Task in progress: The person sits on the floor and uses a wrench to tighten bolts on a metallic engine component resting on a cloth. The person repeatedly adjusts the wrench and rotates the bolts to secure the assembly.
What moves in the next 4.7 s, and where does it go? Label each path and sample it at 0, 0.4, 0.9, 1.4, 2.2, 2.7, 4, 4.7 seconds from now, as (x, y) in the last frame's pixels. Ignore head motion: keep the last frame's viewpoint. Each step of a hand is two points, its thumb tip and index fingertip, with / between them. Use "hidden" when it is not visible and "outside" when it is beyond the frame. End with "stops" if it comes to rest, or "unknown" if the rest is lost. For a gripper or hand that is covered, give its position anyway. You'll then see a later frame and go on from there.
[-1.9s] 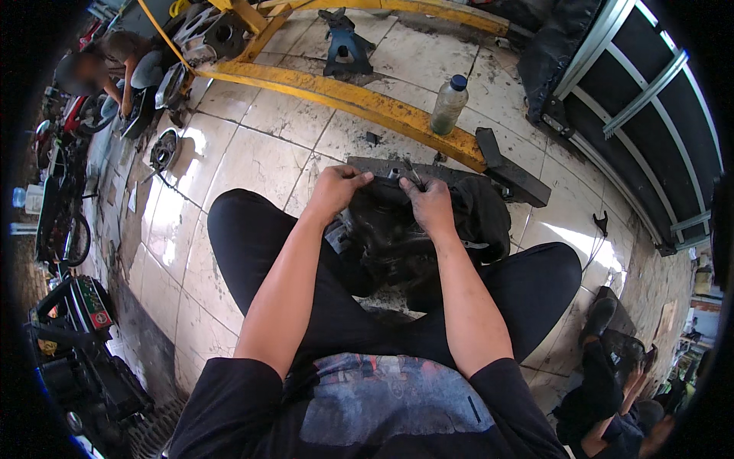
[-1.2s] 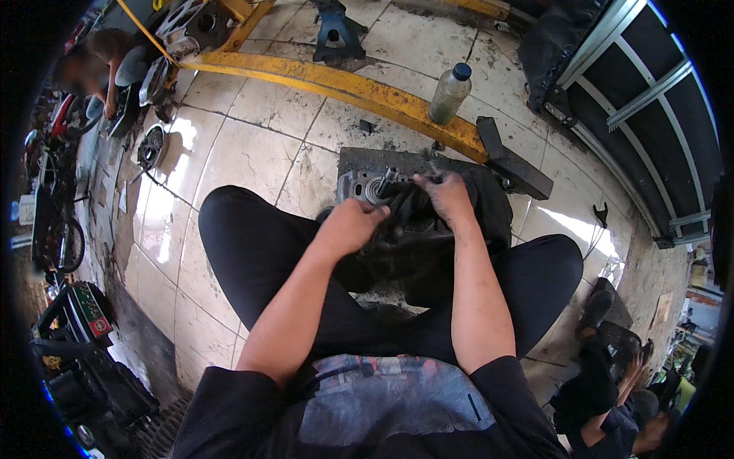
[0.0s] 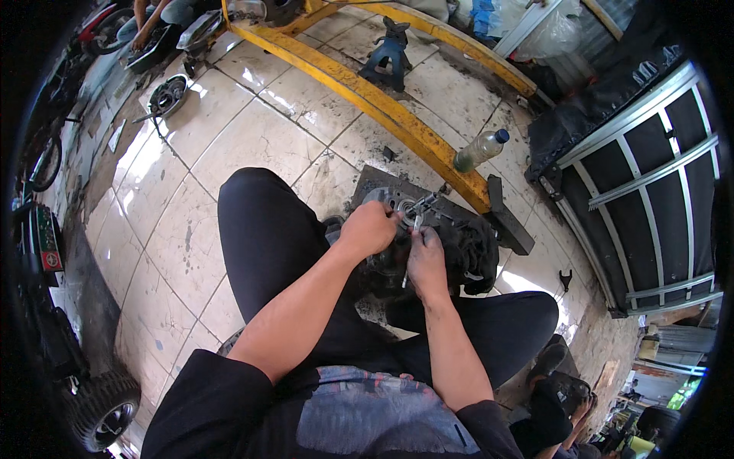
slim metal wrench: (412, 248) (389, 260) (396, 204) (387, 209) (372, 218) (365, 215) hidden (390, 197)
left hand: (397, 216)/(389, 218) (408, 221)/(399, 226) (397, 216)/(399, 210) (396, 211)/(400, 205) (398, 212)/(401, 207) (397, 214)/(396, 210) (391, 207)/(394, 202) (394, 212)/(393, 204)
right hand: (416, 230)/(410, 234) (397, 233)/(401, 228) (452, 207)/(447, 203) (445, 200)/(430, 196) (447, 206)/(434, 203) (448, 208)/(434, 205) (454, 214)/(440, 211) (447, 215)/(439, 211)

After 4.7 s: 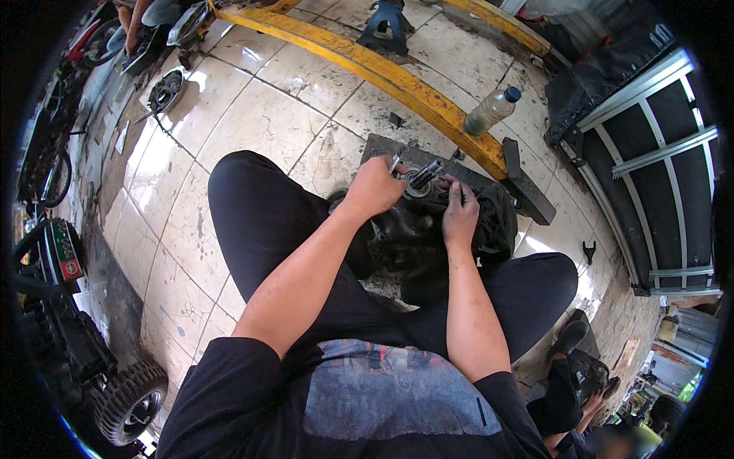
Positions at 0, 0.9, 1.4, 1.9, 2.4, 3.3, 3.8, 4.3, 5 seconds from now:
slim metal wrench: (393, 166) (404, 166) (391, 163) (372, 166) (391, 183) (398, 176) (401, 178) (398, 177) hidden
left hand: (398, 182)/(397, 174) (408, 186)/(414, 176) (404, 176)/(404, 171) (386, 174)/(385, 173) (392, 187)/(389, 187) (401, 187)/(395, 189) (404, 190)/(397, 191) (402, 193)/(399, 192) (403, 198)/(400, 198)

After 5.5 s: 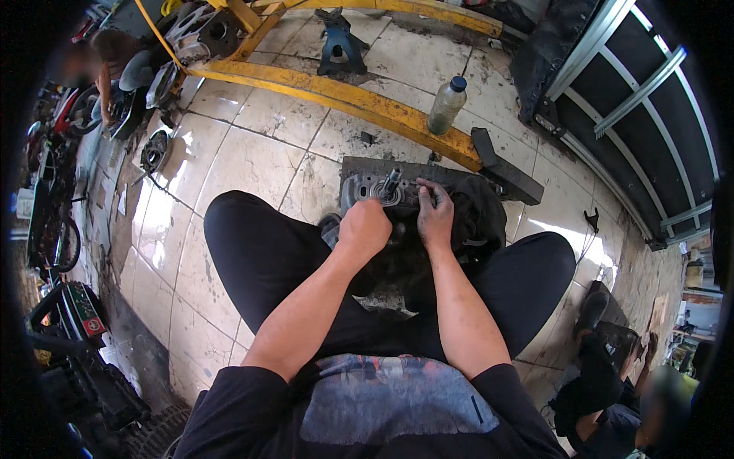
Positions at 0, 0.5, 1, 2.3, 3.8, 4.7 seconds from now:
slim metal wrench: hidden (350, 194) (338, 183) (353, 191) (339, 214) (342, 223)
left hand: (377, 211)/(376, 210) (355, 200)/(350, 206) (352, 190)/(349, 191) (354, 196)/(345, 191) (367, 197)/(366, 198) (363, 207)/(363, 208)
right hand: (423, 187)/(421, 181) (416, 187)/(416, 182) (402, 200)/(404, 191) (407, 188)/(403, 170) (416, 189)/(404, 167) (415, 199)/(412, 186)

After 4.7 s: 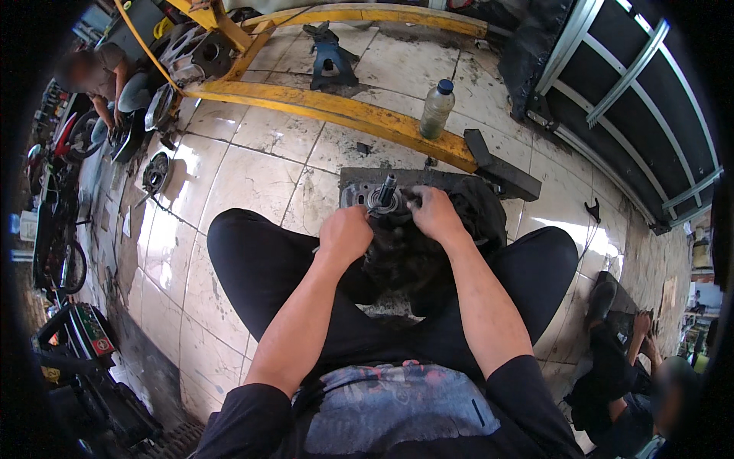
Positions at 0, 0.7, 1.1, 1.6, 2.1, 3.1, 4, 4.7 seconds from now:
slim metal wrench: (342, 233) (395, 232) (428, 211) (418, 206) (430, 203) (419, 201) (414, 204) (437, 194)
left hand: (361, 216)/(362, 217) (392, 198)/(401, 204) (379, 210)/(373, 196) (390, 207)/(377, 190) (392, 201)/(374, 192) stops
right hand: (412, 205)/(408, 192) (401, 228)/(405, 203) (433, 216)/(426, 204) (432, 209)/(429, 203) (436, 207)/(435, 202) (428, 210)/(426, 211) (428, 208)/(424, 205) (439, 202)/(436, 198)

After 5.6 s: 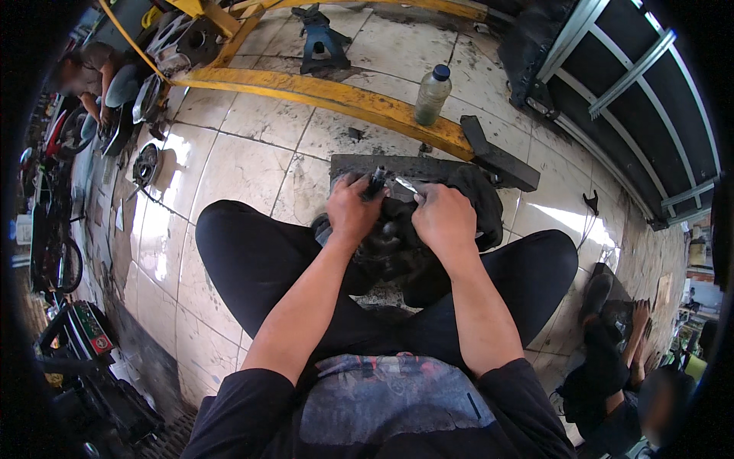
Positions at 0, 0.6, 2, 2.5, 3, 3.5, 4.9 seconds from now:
slim metal wrench: (413, 190) (413, 190) (432, 190) (403, 193) (407, 190) (449, 174) (412, 194)
right hand: (423, 201)/(421, 194) (427, 202)/(423, 197) (438, 197)/(436, 194) (410, 200)/(405, 191) (427, 195)/(421, 188) (450, 183)/(447, 179) (428, 195)/(425, 191)

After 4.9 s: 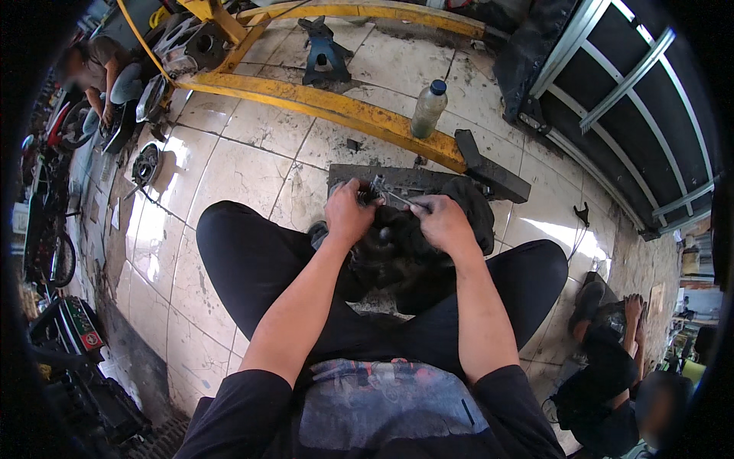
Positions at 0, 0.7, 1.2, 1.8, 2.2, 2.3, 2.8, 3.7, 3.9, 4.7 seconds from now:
slim metal wrench: (407, 203) (416, 195) (407, 197) (409, 198) (402, 206) (399, 205) (396, 206) (412, 177) (421, 158) (408, 184)
right hand: (423, 204)/(419, 201) (426, 197)/(425, 197) (412, 200)/(410, 195) (418, 202)/(418, 196) (412, 214)/(412, 207) (408, 212)/(407, 207) (401, 212)/(398, 212) (429, 185)/(420, 180) (435, 175)/(424, 169) (421, 190)/(413, 182)

